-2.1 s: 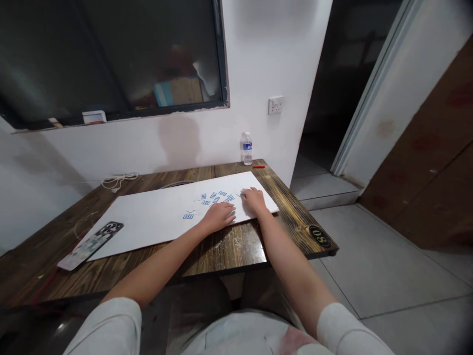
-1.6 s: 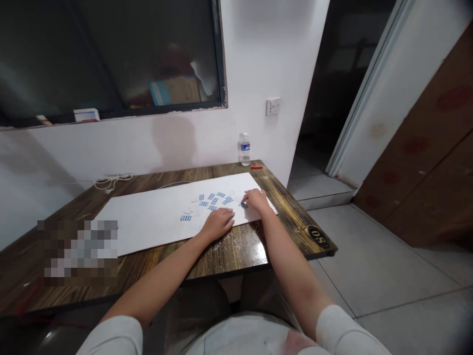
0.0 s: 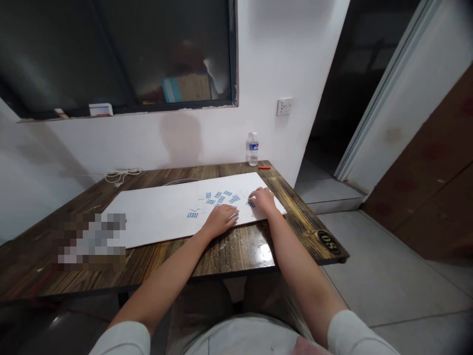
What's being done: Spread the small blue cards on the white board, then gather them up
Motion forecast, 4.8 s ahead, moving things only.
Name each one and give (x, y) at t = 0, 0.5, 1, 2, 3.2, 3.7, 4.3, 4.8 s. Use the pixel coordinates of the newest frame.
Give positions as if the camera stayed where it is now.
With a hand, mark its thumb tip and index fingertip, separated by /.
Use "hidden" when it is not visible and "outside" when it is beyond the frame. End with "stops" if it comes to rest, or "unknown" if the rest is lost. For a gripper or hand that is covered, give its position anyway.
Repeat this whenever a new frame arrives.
small blue card: (252, 204) hidden hidden (248, 207) (245, 206) (231, 199) (221, 200) (221, 202)
small blue card: (225, 208) (233, 211) stops
left hand: (236, 217)/(240, 213) (236, 217)/(235, 205) (236, 218)/(234, 207) (228, 207)/(229, 205) (209, 194)/(214, 200) (224, 200)/(224, 202) (221, 199)/(220, 201) (220, 199)/(219, 201)
right hand: (249, 199)/(249, 199) (238, 203)/(239, 199) (239, 203)/(236, 201) (248, 202)/(251, 203) (244, 208)/(244, 203) (230, 197)/(232, 200) (230, 212)/(236, 206) (232, 215)/(235, 208)

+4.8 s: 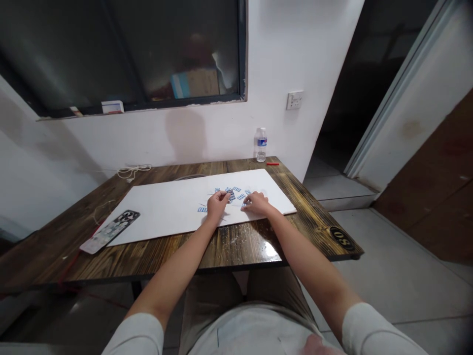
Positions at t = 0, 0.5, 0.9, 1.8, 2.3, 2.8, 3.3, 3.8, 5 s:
small blue card: (244, 207) (244, 207) (244, 206) (243, 199) (238, 196) hidden hidden hidden hidden
right hand: (241, 210)/(244, 203) (242, 210)/(244, 206) (242, 210)/(240, 206) (238, 202)/(244, 201) (238, 194)/(242, 197) (237, 193)/(240, 195) (236, 194)/(240, 197) (240, 199)/(237, 194) (249, 204)/(245, 204)

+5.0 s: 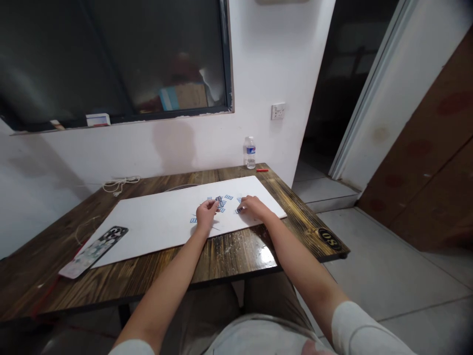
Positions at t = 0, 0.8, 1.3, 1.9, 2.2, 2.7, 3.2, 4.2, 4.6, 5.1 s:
small blue card: (220, 203) (221, 203) (221, 204) (223, 204) (224, 206) (229, 204) (231, 202) (231, 203) (228, 206) (224, 208)
small blue card: (194, 220) (194, 220) (194, 220) (194, 220) (194, 220) (194, 220) (194, 220) (197, 220) (217, 207) hidden
small blue card: (240, 209) (239, 213) (239, 212) (230, 199) (227, 202) hidden hidden hidden hidden hidden
left hand: (219, 201)/(217, 202) (220, 202)/(218, 203) (219, 202)/(218, 203) (223, 203)/(221, 205) (226, 204)/(224, 206) (226, 204)/(224, 206) (201, 215)/(198, 211) (198, 226)/(196, 220) (219, 208)/(215, 207) (226, 213)/(220, 215)
right hand: (242, 212)/(238, 212) (241, 214)/(241, 211) (242, 214)/(242, 210) (231, 201)/(234, 201) (226, 207)/(229, 203) (227, 206)/(233, 208) (229, 204)/(234, 205) (229, 205)/(234, 207) (226, 208)/(231, 210) (223, 213)/(229, 214)

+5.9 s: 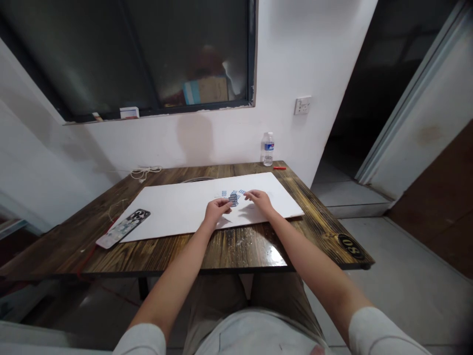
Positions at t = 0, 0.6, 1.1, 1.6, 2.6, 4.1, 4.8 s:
small blue card: (234, 199) (221, 195) (225, 197) (233, 201) (219, 194) (222, 196) (230, 201)
small blue card: hidden (256, 197) (248, 194) (237, 203) (236, 213) (239, 214) (236, 201)
left hand: (234, 203)/(230, 202) (222, 197)/(218, 197) (228, 199)/(223, 200) (234, 204)/(231, 204) (222, 196)/(217, 197) (224, 197)/(219, 199) (234, 204)/(229, 205)
right hand: (245, 195)/(244, 198) (258, 198)/(254, 198) (249, 195)/(245, 195) (239, 204)/(233, 204) (238, 217)/(235, 214) (240, 215)/(237, 217) (238, 204)/(231, 201)

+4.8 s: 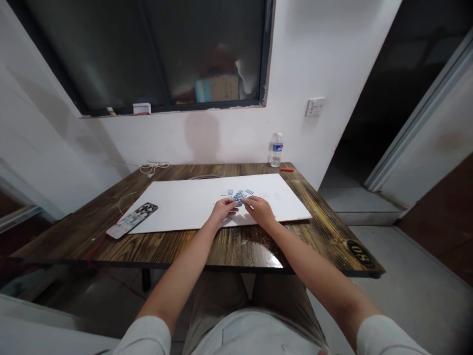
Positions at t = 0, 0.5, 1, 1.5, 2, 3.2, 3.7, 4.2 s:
small blue card: (237, 199) (233, 196) (229, 194) (228, 193) (229, 194) (229, 193) (232, 196) (239, 200)
left hand: (241, 202)/(235, 203) (236, 198)/(231, 199) (232, 195)/(227, 197) (231, 196)/(226, 197) (230, 195)/(226, 197) (230, 196)/(226, 197) (234, 197)/(229, 199) (241, 201)/(236, 203)
right hand: (245, 203)/(238, 200) (245, 205)/(239, 196) (242, 212)/(240, 201) (244, 211)/(244, 208) unknown

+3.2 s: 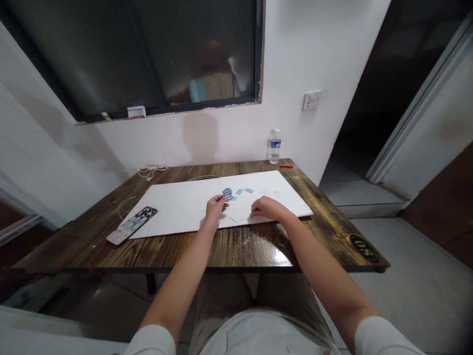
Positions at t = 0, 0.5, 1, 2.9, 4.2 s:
small blue card: (228, 193) (231, 196) (238, 200) (230, 195) (224, 191)
small blue card: (249, 190) (249, 190) (249, 190) (248, 191) (239, 192)
left hand: (229, 196)/(226, 197) (233, 197)/(228, 199) (241, 200)/(236, 203) (231, 196)/(228, 197) (225, 192)/(223, 194)
right hand: (251, 216)/(253, 217) (249, 199)/(245, 201) (246, 202)/(238, 200) (249, 194)/(252, 191) (235, 191)/(236, 195)

